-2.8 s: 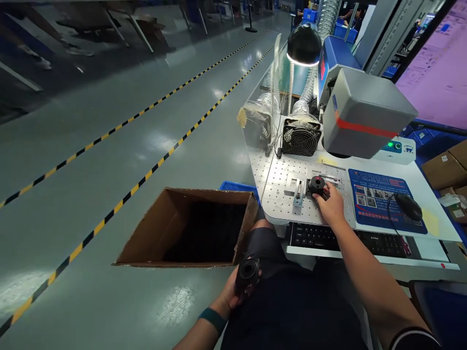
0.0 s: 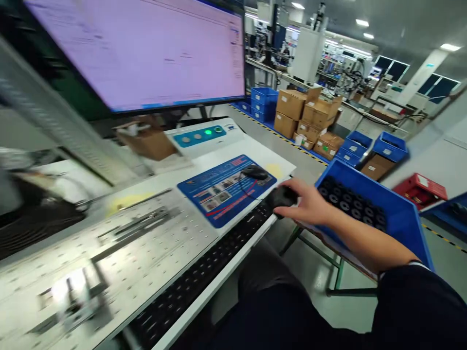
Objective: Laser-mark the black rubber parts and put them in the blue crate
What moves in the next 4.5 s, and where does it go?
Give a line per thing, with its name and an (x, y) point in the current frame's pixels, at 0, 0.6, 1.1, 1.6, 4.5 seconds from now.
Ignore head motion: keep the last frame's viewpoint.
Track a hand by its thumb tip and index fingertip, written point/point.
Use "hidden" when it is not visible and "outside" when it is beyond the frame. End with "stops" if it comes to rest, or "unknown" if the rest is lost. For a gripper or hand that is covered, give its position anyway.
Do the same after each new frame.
black rubber part: (283, 198) (378, 232) (370, 230) hidden hidden
black rubber part: hidden hidden hidden outside (83, 284)
right hand: (275, 210)/(277, 190) (385, 239)/(375, 231) (368, 230)/(368, 228) (300, 265)/(297, 254) (103, 288)/(119, 267)

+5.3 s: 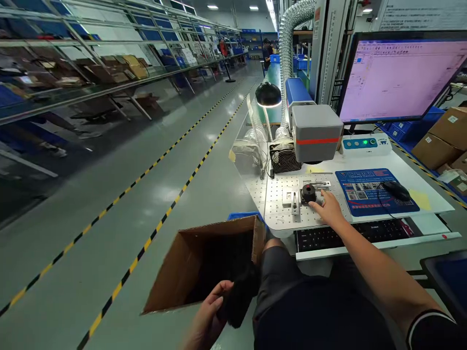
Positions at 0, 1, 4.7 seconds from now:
black rubber part: (247, 282) (283, 299) hidden
black rubber part: (233, 305) (265, 311) hidden
left hand: (225, 297)/(231, 290) (267, 291)/(272, 292) unknown
right hand: (312, 202)/(319, 192) (338, 246)/(331, 237) outside

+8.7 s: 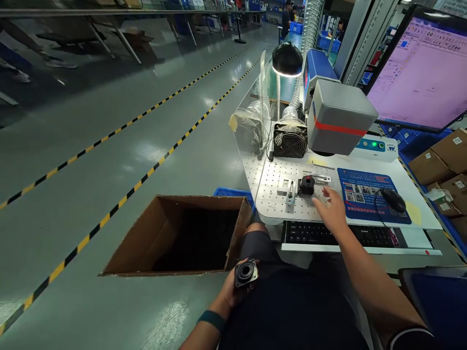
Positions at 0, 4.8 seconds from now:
right hand: (316, 201)/(322, 189) (448, 281)/(442, 253)

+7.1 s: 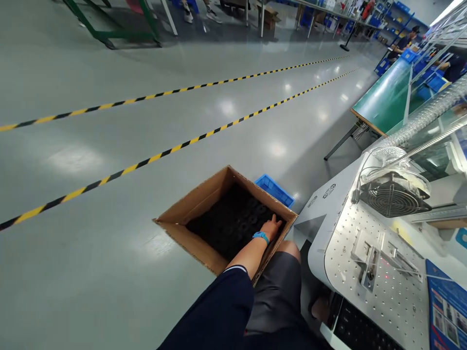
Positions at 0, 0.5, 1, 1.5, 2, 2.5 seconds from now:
black rubber part: hidden hidden (407, 297) (397, 266) stops
black rubber part: hidden hidden hidden hidden (268, 257) outside

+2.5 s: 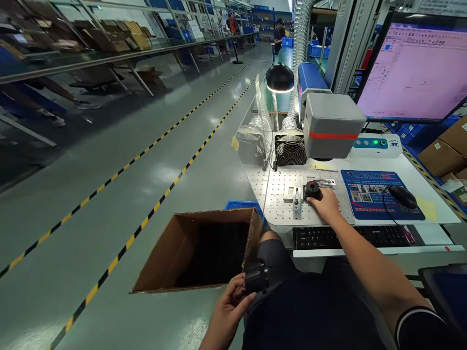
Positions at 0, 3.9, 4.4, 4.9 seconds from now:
black rubber part: (312, 191) outside outside hidden
black rubber part: (255, 278) hidden hidden (348, 297)
right hand: (309, 198)/(314, 191) outside outside (424, 306)/(411, 267)

